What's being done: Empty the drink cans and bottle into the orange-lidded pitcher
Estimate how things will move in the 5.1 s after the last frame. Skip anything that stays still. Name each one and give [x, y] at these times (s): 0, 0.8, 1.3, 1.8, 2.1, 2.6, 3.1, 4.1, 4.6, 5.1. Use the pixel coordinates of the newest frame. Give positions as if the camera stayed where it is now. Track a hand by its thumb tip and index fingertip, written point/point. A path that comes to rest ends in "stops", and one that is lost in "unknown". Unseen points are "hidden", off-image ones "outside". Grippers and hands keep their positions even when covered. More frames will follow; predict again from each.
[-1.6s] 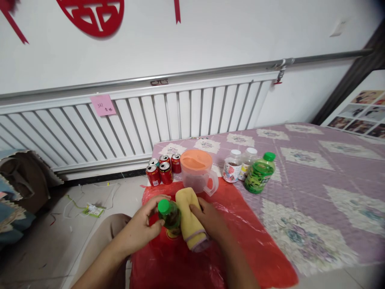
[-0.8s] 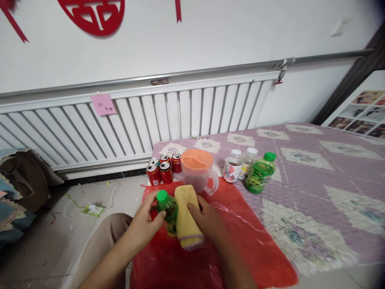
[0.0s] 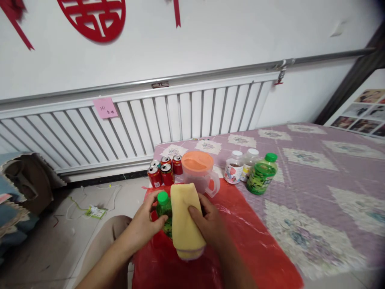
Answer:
green tea bottle with green cap: [165, 213] [165, 214] [169, 220] [164, 219] [164, 219] [165, 219] [166, 219] [171, 225] stops
folded yellow cloth: [187, 221] [187, 224] [189, 214] [186, 228] [187, 220] [189, 229] [190, 224] [208, 240] [196, 226] [202, 245]
left hand: [164, 215]/[165, 192] [167, 218]/[167, 199] [172, 226]/[173, 201] [164, 219]/[165, 201] stops
right hand: [189, 205]/[186, 193] [189, 203]/[183, 196] [189, 197]/[183, 196] [186, 212]/[184, 204] [189, 204]/[186, 195] [187, 213]/[185, 210] [190, 204]/[186, 197] [206, 215]/[197, 203] [193, 208]/[189, 206] [198, 226]/[194, 226]

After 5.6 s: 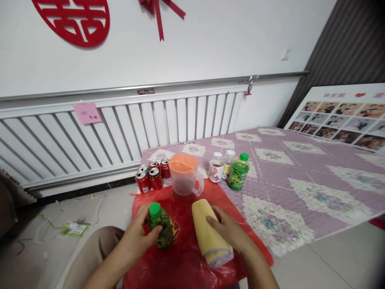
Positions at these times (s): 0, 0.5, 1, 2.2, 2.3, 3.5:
green tea bottle with green cap: [160, 226] [159, 227] [160, 228] [230, 175] [230, 175] [229, 178]
left hand: [160, 225]/[160, 207] [160, 223]/[159, 203] [160, 219]/[161, 210] [237, 162]/[233, 160] [237, 163]/[233, 160] [240, 168]/[227, 161]
right hand: [208, 216]/[204, 209] [212, 215]/[212, 202] [212, 216]/[210, 205] [255, 203]/[250, 197] stops

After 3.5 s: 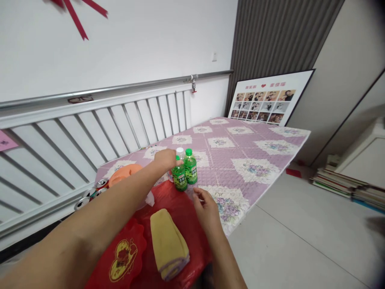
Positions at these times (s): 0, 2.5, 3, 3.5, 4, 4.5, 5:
green tea bottle with green cap: [180, 174] [167, 173] stops
red drink can: [82, 206] [82, 206] [82, 206] [82, 206] [83, 205] [68, 210] [97, 246]
right hand: [195, 194]/[192, 189] [166, 220]/[171, 205] [161, 223]/[164, 209] [158, 223]/[162, 210] stops

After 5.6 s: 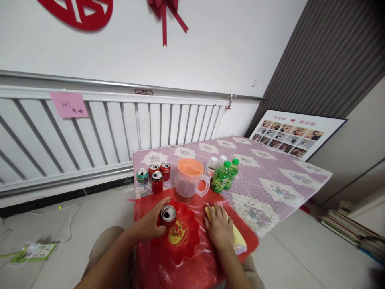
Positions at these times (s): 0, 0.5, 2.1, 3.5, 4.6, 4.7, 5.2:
clear pitcher with orange lid: [189, 179] [189, 179] hidden [208, 212] [205, 213] stops
left hand: [161, 229]/[170, 199] [172, 226]/[168, 205] [171, 229]/[168, 205] stops

